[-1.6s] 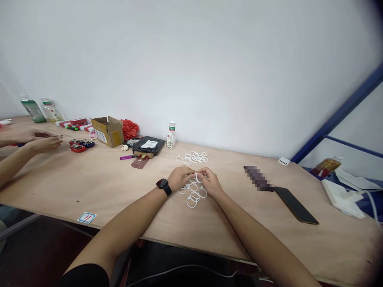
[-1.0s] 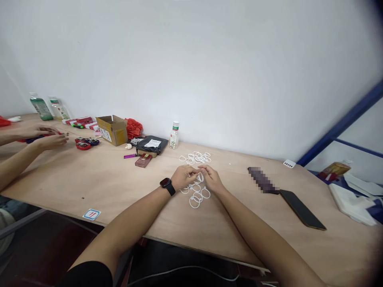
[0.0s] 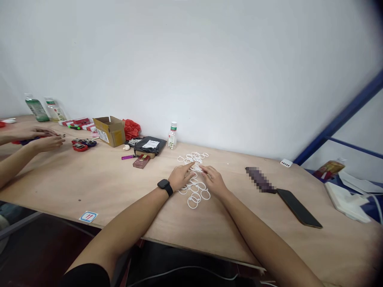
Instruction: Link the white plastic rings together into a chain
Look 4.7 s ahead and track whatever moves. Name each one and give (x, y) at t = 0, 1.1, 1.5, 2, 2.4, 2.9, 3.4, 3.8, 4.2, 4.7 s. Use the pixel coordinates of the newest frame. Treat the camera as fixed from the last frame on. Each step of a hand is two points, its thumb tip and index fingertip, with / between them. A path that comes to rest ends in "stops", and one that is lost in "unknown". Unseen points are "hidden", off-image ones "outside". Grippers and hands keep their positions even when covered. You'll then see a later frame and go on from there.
left hand: (195, 173)/(196, 165) (185, 168)/(181, 160) (197, 172)/(197, 169) (195, 170)/(197, 170) (195, 181)/(195, 180) (190, 172)/(190, 170) (195, 174)/(196, 175) (196, 180)/(200, 174) (184, 170)/(185, 167) (187, 170)/(187, 171)
right hand: (203, 172)/(198, 166) (209, 168)/(206, 166) (202, 173)/(199, 172) (198, 175)/(195, 173) (205, 165)/(202, 160) (202, 165)/(200, 162) (196, 172)/(194, 163) (198, 171)/(196, 170) stops

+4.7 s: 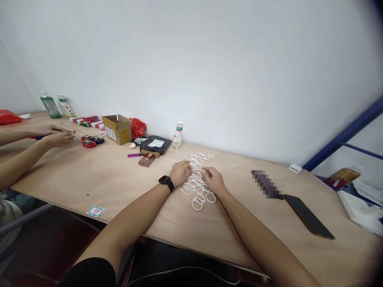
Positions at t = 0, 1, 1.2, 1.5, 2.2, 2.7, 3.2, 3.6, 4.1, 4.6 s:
left hand: (191, 171)/(191, 171) (194, 177)/(196, 168) (195, 174)/(194, 167) (190, 168)/(191, 165) (191, 166)/(192, 166) (191, 169)/(192, 168) (190, 170)/(192, 169) (193, 171)/(194, 170) (198, 179)/(196, 178) (195, 174)/(194, 176)
right hand: (202, 172)/(201, 169) (206, 164)/(203, 160) (200, 168)/(199, 168) (200, 167)/(199, 169) (198, 164)/(196, 160) (200, 168)/(200, 161) (203, 170)/(202, 167) (204, 166)/(202, 165) stops

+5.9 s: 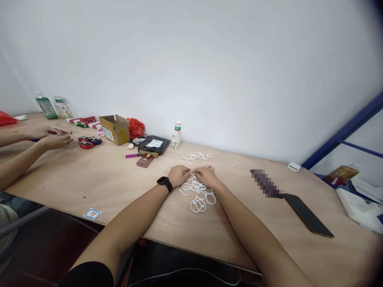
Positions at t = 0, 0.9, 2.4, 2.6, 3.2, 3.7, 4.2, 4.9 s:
left hand: (190, 173)/(191, 171) (192, 174)/(192, 171) (198, 174)/(199, 170) (199, 175)/(200, 174) (196, 176)/(196, 174) (196, 174)/(196, 167) (196, 172)/(194, 174) (198, 172)/(197, 174)
right hand: (195, 173)/(192, 173) (200, 167)/(198, 170) (201, 172)/(198, 170) (200, 173)/(197, 173) (209, 169)/(205, 165) (204, 169)/(202, 168) (197, 172)/(195, 166) (200, 170)/(198, 170)

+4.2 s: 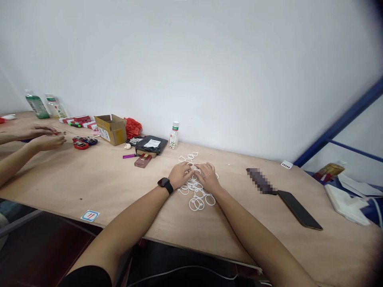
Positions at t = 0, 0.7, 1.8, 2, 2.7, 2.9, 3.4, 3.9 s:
left hand: (194, 171)/(192, 173) (196, 171)/(195, 173) (191, 170)/(191, 171) (193, 172)/(193, 171) (197, 174)/(194, 167) (194, 166)/(191, 165) (185, 163)/(184, 164) (192, 169)/(194, 167)
right hand: (195, 171)/(193, 166) (198, 169)/(196, 169) (199, 171)/(198, 167) (196, 172)/(192, 170) (199, 170)/(194, 170) (201, 169)/(197, 168) (203, 169)/(201, 170) (199, 170)/(197, 162)

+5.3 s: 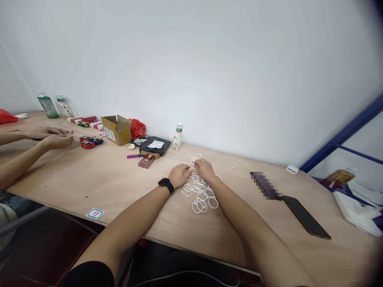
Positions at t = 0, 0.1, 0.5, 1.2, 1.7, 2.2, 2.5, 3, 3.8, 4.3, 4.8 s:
white plastic ring: hidden hidden (199, 156) (199, 156) (199, 156) (199, 156) (199, 156) (199, 156) (199, 156) (198, 155) (199, 166)
white plastic ring: hidden hidden (195, 159) (195, 159) (195, 159) (195, 159) (195, 159) (195, 165) (192, 167) hidden hidden
right hand: (196, 165)/(194, 165) (196, 168)/(194, 168) (201, 175)/(195, 173) (194, 166)/(196, 169) (199, 163)/(196, 161) (194, 169)/(195, 166) (199, 161)/(198, 157) (195, 164)/(193, 165) (194, 165)/(189, 165) (200, 158)/(198, 153) (202, 168)/(197, 161)

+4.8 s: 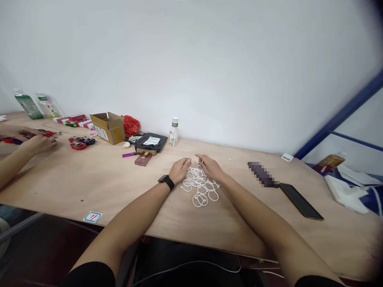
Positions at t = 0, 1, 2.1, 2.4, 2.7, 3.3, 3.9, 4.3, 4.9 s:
bunch of white plastic rings: (199, 184) (199, 184) (199, 176) (199, 176) (197, 175) (199, 165) (199, 160) (203, 159) (203, 159)
left hand: (190, 159)/(193, 161) (193, 165)/(195, 166) (192, 166)/(192, 164) (190, 169)/(192, 170) (194, 171)/(192, 170) (199, 173)/(196, 158) (194, 152)/(191, 150) (209, 172)/(211, 170) (208, 178)/(207, 180)
right hand: (200, 162)/(194, 155) (206, 172)/(206, 166) (201, 179)/(200, 166) (204, 190)/(203, 168) (203, 186)/(202, 166) (199, 175)/(200, 160) (205, 162)/(202, 158) (209, 166)/(203, 175) (207, 178)/(207, 184)

